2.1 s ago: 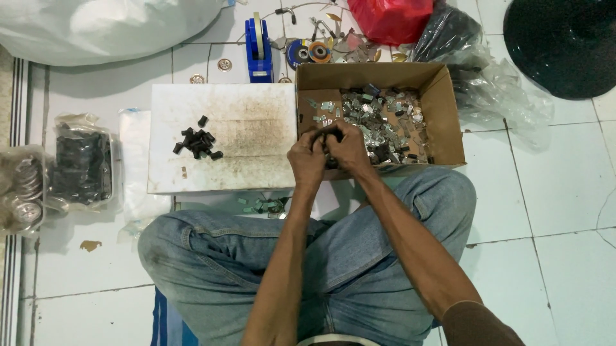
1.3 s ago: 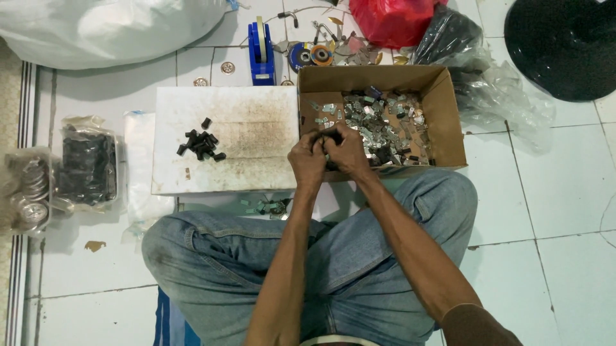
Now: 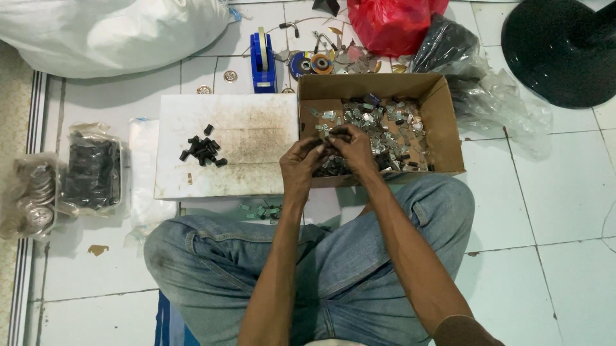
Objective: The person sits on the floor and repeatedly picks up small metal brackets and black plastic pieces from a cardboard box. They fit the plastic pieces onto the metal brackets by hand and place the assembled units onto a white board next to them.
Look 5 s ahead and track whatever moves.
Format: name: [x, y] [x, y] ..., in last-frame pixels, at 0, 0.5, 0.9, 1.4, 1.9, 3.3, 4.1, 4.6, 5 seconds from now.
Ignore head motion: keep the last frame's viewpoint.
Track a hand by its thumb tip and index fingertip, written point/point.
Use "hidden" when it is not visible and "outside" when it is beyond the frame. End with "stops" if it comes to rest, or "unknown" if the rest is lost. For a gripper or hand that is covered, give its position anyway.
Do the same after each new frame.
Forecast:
black plastic piece: hidden hidden [310, 167] [309, 205] [297, 231] [300, 249] [296, 227] [298, 229] [303, 226]
small metal bracket: [328, 136] [330, 136] [328, 162] [330, 202] [304, 223] [304, 248] [294, 224] [300, 222] [307, 220]
left hand: [323, 146]/[317, 137] [324, 149]/[321, 140] [309, 170]/[305, 158] [309, 211]/[303, 198] [291, 238]/[291, 225] [299, 259]/[302, 256] [294, 236]/[290, 224] [302, 239]/[293, 224] [304, 233]/[297, 218]
right hand: [331, 139]/[333, 131] [333, 137]/[334, 129] [335, 159]/[337, 150] [338, 201]/[341, 195] [314, 227]/[314, 222] [324, 249]/[315, 254] [303, 228]/[297, 222] [312, 226]/[307, 222] [315, 224]/[313, 216]

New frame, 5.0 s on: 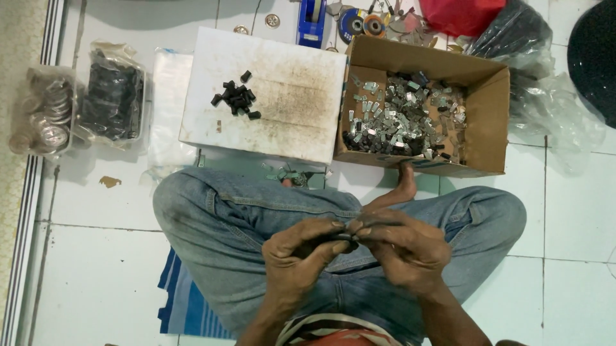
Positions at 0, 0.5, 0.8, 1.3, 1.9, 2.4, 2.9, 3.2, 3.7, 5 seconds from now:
black plastic piece: [345, 237] [341, 223] [341, 222] [341, 220] [340, 224] [348, 242] [342, 254] [337, 252] [331, 219] [292, 145]
small metal bracket: [352, 234] [349, 222] [349, 220] [346, 219] [345, 223] [351, 241] [345, 254] [340, 252] [333, 220] hidden
left hand: [344, 245]/[339, 228] [342, 233]/[342, 219] [341, 235]/[336, 217] [334, 232]/[335, 218] [336, 235]/[335, 222] [349, 252]/[345, 240] [342, 264]/[345, 253] [338, 261]/[342, 254] [327, 232]/[323, 227] [289, 149]/[284, 144]
right hand: [360, 239]/[362, 232] [359, 229]/[359, 217] [357, 225]/[358, 216] [353, 226]/[357, 219] [353, 228]/[354, 223] [361, 246]/[360, 250] [364, 255]/[351, 262] [354, 256]/[344, 263] [345, 225]/[341, 229] [299, 148]/[289, 141]

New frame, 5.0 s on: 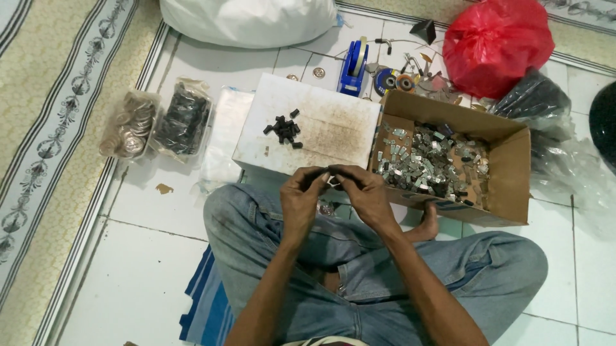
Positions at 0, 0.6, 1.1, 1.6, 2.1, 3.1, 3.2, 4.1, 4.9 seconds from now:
black plastic piece: [329, 173] [290, 129] [306, 145] [288, 146] stops
left hand: [331, 173]/[326, 169] [291, 132]/[288, 123] [323, 138]/[324, 128] [391, 163]/[395, 158] [375, 175]/[382, 167] [370, 174]/[375, 169] [369, 173]/[374, 169] [369, 175]/[372, 173] [370, 160]/[372, 158]
right hand: [339, 174]/[331, 166] [316, 158]/[307, 147] [374, 160]/[369, 150] [400, 174]/[402, 172] [402, 177]/[402, 180] [398, 176]/[397, 171] [398, 177]/[397, 171] [390, 175]/[389, 179] [392, 165]/[393, 158]

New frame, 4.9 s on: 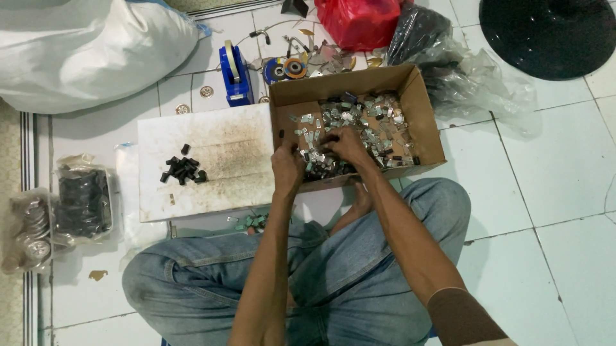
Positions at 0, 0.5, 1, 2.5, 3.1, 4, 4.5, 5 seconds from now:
black plastic piece: hidden hidden [308, 149] [268, 284] [277, 273] [183, 199] hidden hidden
small metal bracket: hidden hidden [324, 142] [270, 283] [283, 270] hidden hidden hidden
left hand: [297, 155]/[300, 152] [306, 161]/[305, 163] [319, 154]/[311, 148] [270, 295]/[260, 282] [280, 283]/[277, 276] [194, 201]/[188, 195] [216, 176]/[208, 171] [299, 166]/[304, 161]
right hand: [320, 151]/[319, 143] [325, 166]/[320, 157] [328, 148]/[323, 140] [280, 285]/[276, 282] [303, 271]/[287, 276] [279, 209]/[271, 197] [350, 169]/[347, 161] [334, 178]/[331, 168]

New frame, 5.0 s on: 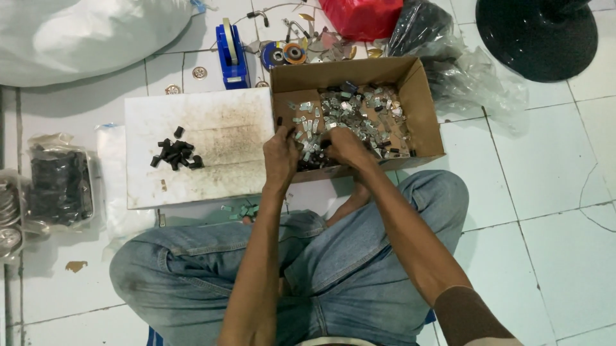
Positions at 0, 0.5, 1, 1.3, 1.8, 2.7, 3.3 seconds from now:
left hand: [293, 139]/[299, 134] [292, 139]/[298, 131] [294, 144]/[298, 138] [298, 154]/[298, 146] [291, 150]/[290, 129] [308, 154]/[309, 149] [290, 152]/[289, 149]
right hand: [327, 153]/[323, 145] [309, 150]/[311, 151] [321, 139]/[319, 132] [320, 144]/[317, 140] [298, 156]/[297, 151] [310, 157]/[304, 150] [312, 152]/[309, 143]

